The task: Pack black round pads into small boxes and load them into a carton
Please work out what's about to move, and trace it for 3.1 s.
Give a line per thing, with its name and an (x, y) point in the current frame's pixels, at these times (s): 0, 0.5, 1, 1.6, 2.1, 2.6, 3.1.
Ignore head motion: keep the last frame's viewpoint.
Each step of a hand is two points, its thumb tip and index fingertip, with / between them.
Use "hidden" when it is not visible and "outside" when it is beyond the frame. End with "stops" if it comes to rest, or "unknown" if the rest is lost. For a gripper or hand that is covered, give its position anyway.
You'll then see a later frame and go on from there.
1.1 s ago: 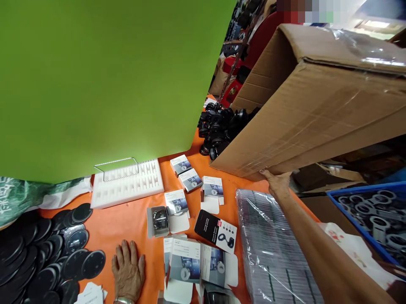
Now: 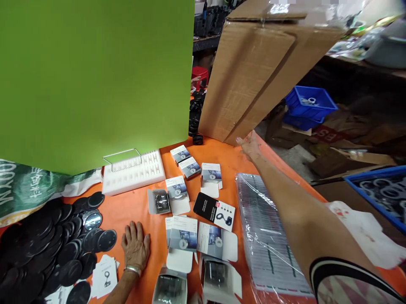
closed blue-white small box: (180, 155) (180, 155) (180, 155) (180, 155) (180, 155) (180, 155) (179, 171)
black plastic mount: (198, 139) (194, 142) (189, 144) (190, 179) (195, 141) hidden hidden

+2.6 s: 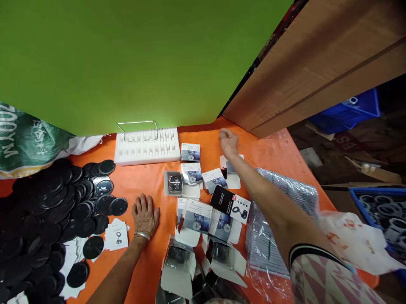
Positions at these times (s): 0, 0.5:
right hand: (219, 129)/(217, 130) (190, 160)/(193, 145)

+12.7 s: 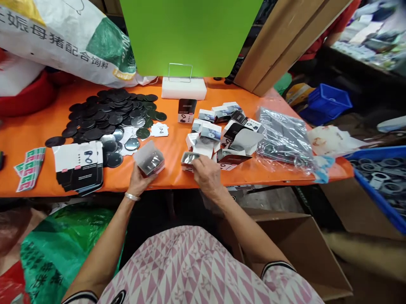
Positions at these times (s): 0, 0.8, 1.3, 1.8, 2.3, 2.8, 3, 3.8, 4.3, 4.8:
small black product box: (149, 160) (154, 163) (161, 164) stops
black round pad: (132, 144) (132, 144) (132, 144) (132, 147) (135, 150) (113, 153) (145, 186) (166, 165) (162, 164) hidden
white instruction card: hidden hidden (161, 132) (169, 134) (174, 132) (187, 175) (164, 188) (170, 164) hidden hidden
left hand: (156, 174)/(145, 159) (160, 177)/(154, 165) (162, 179)/(161, 165) (134, 148)/(131, 144) (140, 156)/(136, 150) (102, 151)/(109, 155) (139, 181)/(141, 186) (160, 177)/(150, 163) (163, 177)/(159, 161) (163, 178)/(161, 164)
right hand: (194, 163)/(192, 167) (279, 151)/(287, 146) (161, 132)/(164, 131) (171, 133)/(172, 133) (178, 135)/(173, 132) (190, 171)/(187, 174) (169, 184)/(168, 189) (172, 164)/(169, 167) (164, 160)/(164, 161) (163, 160)/(164, 162)

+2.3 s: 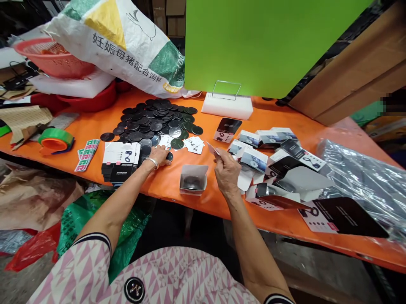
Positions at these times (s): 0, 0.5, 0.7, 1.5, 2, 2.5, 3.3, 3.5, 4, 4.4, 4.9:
small black product box: (193, 180) (193, 180) (193, 180) (194, 181) (193, 180) (193, 177) (195, 184) (193, 186) (192, 185) (192, 186) (192, 188)
black round pad: (167, 156) (150, 157) (174, 200) (201, 185) (193, 179) hidden hidden hidden hidden hidden hidden
white instruction card: (213, 149) (222, 204) (193, 209) (204, 184) hidden hidden hidden hidden hidden hidden hidden
left hand: (170, 163)/(168, 156) (142, 152)/(146, 157) (169, 193)/(169, 197) (188, 193)/(180, 174) (191, 193)/(189, 174) (191, 194)/(191, 177) (192, 178)/(191, 171) (190, 196)/(192, 173) (194, 194)/(191, 175) stops
right hand: (217, 154)/(212, 149) (228, 202)/(222, 201) (200, 207)/(196, 211) (207, 186)/(202, 187) (196, 176)/(195, 176) (195, 175)/(194, 177) (202, 189)/(191, 181) (196, 194)/(192, 182) (195, 186)/(192, 178) (194, 196)/(191, 183) (198, 191)/(188, 180)

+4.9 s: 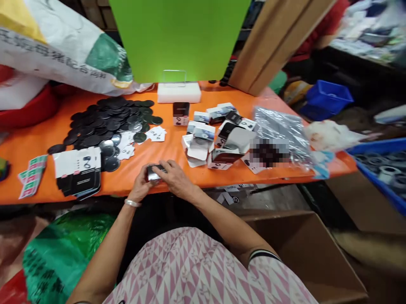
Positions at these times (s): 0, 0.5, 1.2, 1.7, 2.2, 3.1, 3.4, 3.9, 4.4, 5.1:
small black product box: (155, 172) (164, 168) (194, 165) (196, 165) stops
flat black-and-white box blank: (265, 155) (265, 155) (281, 149) (167, 162) hidden hidden hidden hidden hidden hidden
small black product box: hidden hidden hidden hidden (131, 167) (139, 169) stops
black round pad: hidden hidden hidden hidden (90, 156) (90, 156) (90, 156) (88, 156) (93, 160) (34, 177)
white instruction card: hidden hidden hidden hidden hidden (158, 142) (156, 137) (161, 146) (162, 148) (151, 158)
left hand: (159, 180)/(154, 165) (164, 176)/(159, 163) (188, 169)/(190, 156) (144, 166)/(149, 166) (145, 176)/(133, 166) (120, 169)/(119, 166) (113, 165)/(115, 165) (115, 164)/(117, 161) (99, 157)/(102, 147) (109, 169)/(108, 165)
right hand: (163, 175)/(152, 168) (168, 174)/(162, 164) (295, 147)/(291, 148) (175, 151)/(175, 152) (133, 161)/(127, 156) (158, 142)/(159, 145) (160, 136)/(160, 140) (167, 145)/(166, 148) (169, 148)/(167, 150) (159, 158)/(156, 157)

